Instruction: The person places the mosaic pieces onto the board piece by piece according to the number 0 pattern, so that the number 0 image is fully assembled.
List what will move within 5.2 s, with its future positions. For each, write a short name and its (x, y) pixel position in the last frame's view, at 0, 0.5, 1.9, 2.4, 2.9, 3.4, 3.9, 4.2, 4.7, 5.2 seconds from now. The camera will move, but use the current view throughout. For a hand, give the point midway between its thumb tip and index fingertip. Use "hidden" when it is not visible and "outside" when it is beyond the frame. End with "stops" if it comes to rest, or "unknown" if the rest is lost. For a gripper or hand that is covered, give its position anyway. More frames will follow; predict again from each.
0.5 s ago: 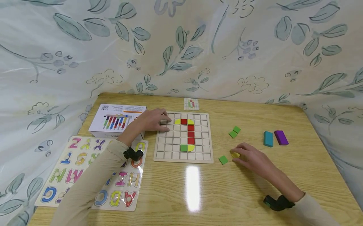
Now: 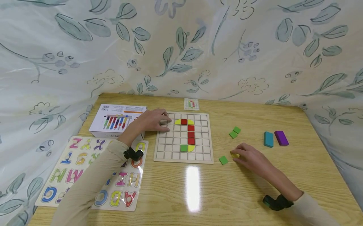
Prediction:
yellow quarter-circle tile: (236, 155) (235, 151) (206, 137) (201, 137) (177, 145) stops
right hand: (234, 157) (235, 153) (206, 142) (199, 140) (176, 149) (174, 151) (175, 150) (178, 151) (232, 132) (239, 131)

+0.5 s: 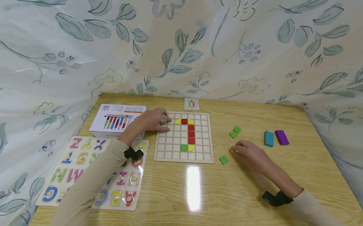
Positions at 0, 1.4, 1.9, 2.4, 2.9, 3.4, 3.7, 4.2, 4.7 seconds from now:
yellow quarter-circle tile: (235, 151) (206, 137) (201, 136) (178, 145) stops
right hand: (235, 153) (206, 142) (199, 139) (176, 148) (174, 150) (175, 150) (178, 150) (232, 131) (239, 131)

